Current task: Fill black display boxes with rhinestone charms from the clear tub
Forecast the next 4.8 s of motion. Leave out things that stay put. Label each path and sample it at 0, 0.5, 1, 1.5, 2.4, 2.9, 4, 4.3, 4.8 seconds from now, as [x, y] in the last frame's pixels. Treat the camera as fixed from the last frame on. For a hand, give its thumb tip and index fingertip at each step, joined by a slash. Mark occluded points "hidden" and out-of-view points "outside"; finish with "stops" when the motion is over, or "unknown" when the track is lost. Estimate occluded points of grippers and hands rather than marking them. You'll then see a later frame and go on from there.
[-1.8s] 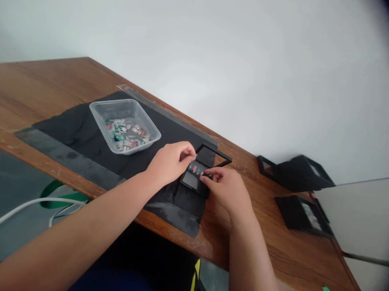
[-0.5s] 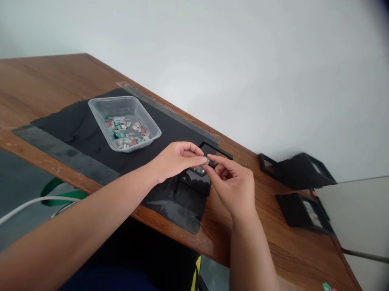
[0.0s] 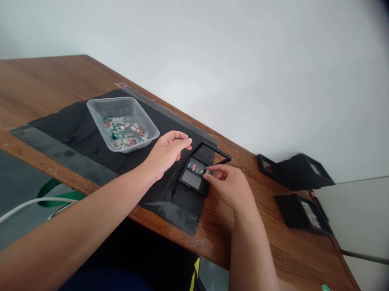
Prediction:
left hand: [193, 140]/[189, 140] [195, 154]/[188, 156] [187, 167]/[192, 162] [191, 166]/[193, 164] [193, 165]/[195, 164] [192, 166]/[194, 164] [191, 168]/[194, 166] [194, 169]/[194, 169] [194, 151]/[197, 153]

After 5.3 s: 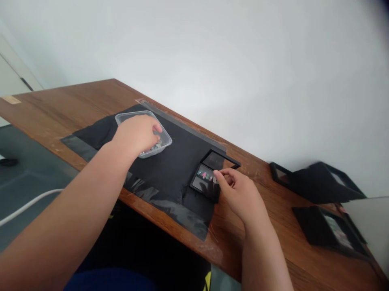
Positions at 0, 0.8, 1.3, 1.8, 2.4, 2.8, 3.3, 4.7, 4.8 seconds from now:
small pale rhinestone charm: hidden hidden [160, 122] [166, 130] [206, 159] [212, 170] [208, 171] [198, 178] [198, 177]
left hand: [157, 137]/[158, 134] [161, 132]/[159, 133] [158, 124]/[154, 126] [164, 134]/[163, 134] [206, 159]/[205, 160] [214, 171]/[207, 175] [212, 169]/[206, 176] [199, 147]/[196, 162] [199, 147]/[196, 162]
right hand: [215, 171]/[216, 180] [232, 162]/[219, 177] [231, 162]/[221, 183] [227, 163]/[221, 185] [226, 163]/[219, 180] [229, 165]/[219, 180] [207, 179]/[207, 169] [197, 182]/[200, 178] [198, 182]/[200, 179]

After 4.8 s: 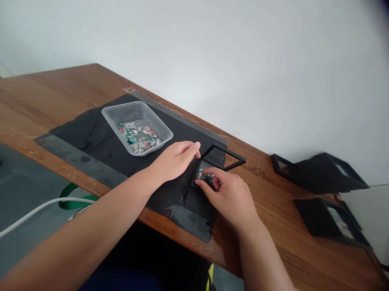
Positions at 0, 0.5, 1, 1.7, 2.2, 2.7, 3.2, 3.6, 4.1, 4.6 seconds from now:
small pale rhinestone charm: [199, 175] [198, 177] [201, 175] [200, 178] [207, 176] [206, 176] [207, 178] [209, 176] [213, 172] [216, 170]
left hand: [201, 143]/[197, 160] [203, 158]/[197, 168] [199, 170]/[198, 166] [195, 176]/[197, 177] [205, 173]/[207, 175] [205, 175]/[204, 174] [207, 180]/[210, 176] [204, 181]/[205, 176] [205, 186]/[204, 182] [205, 178]/[202, 179]
right hand: [199, 181]/[201, 177] [200, 181]/[202, 178] [202, 182]/[204, 177] [203, 186]/[204, 176] [205, 180]/[204, 179] [205, 180]/[205, 178] [204, 180]/[208, 182] [210, 174]/[211, 180] [213, 170]/[213, 177] [215, 168]/[215, 177]

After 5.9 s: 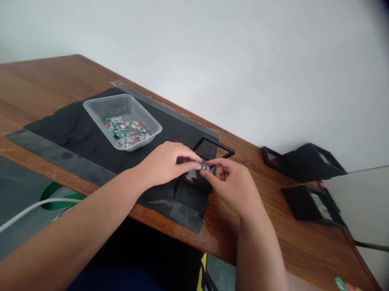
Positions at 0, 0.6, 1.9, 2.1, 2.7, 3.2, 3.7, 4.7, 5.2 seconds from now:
small gray-green rhinestone charm: hidden hidden hidden hidden hidden [144, 113] [204, 161] [196, 171] [194, 173]
left hand: [200, 165]/[202, 163] [171, 117]/[174, 116] [142, 119]/[136, 120] [147, 116]/[143, 119] [145, 118]/[147, 121] [139, 114]/[141, 114] [197, 159]/[204, 164] [192, 168]/[193, 175] [190, 167]/[190, 176]
right hand: [202, 171]/[205, 168] [202, 165]/[204, 168] [199, 173]/[200, 172] [200, 172]/[200, 171] [200, 171]/[201, 172] [203, 172]/[201, 172] [203, 168]/[203, 170] [193, 180]/[192, 173] [192, 175]/[190, 173]

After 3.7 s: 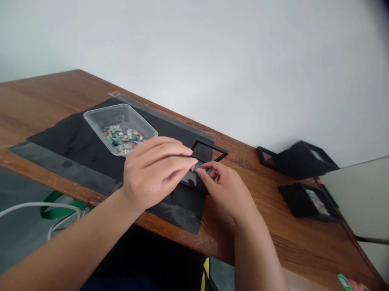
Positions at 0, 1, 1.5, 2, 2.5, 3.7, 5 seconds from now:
small gray-green rhinestone charm: [196, 162] [191, 173] [190, 175] [192, 173] [193, 173] [189, 164] [192, 175]
left hand: [190, 160]/[195, 164] [187, 170]/[189, 177] [186, 169]/[186, 177] [192, 176]/[194, 171] [189, 172]/[189, 174] [188, 164]/[188, 167] [181, 171]/[184, 163]
right hand: [199, 169]/[199, 172] [188, 182]/[188, 175] [188, 177]/[186, 175] [193, 173]/[191, 178] [194, 172]/[195, 176] [189, 170]/[190, 160] [193, 180]/[193, 176]

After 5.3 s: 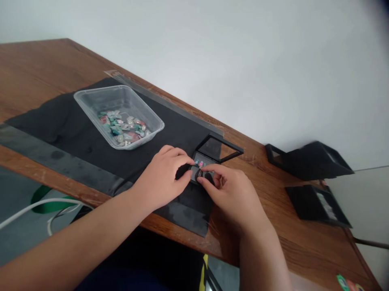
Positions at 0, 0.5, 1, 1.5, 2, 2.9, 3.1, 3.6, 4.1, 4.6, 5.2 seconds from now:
left hand: [190, 170]/[194, 165] [191, 171]/[197, 169] [193, 175]/[200, 174] [194, 172]/[199, 172] [197, 176]/[199, 178] [194, 175]/[196, 180] [194, 175]/[196, 179] [193, 176]/[194, 175] [192, 175]/[192, 167] [190, 173]/[193, 173] [157, 129]/[158, 120]
right hand: [202, 179]/[200, 173] [202, 178]/[200, 175] [204, 176]/[201, 180] [201, 179]/[200, 186] [203, 181]/[203, 184] [201, 178]/[200, 176] [199, 177]/[199, 175] [198, 174]/[200, 178] [198, 175]/[196, 174] [198, 176]/[196, 173] [196, 177]/[200, 177]

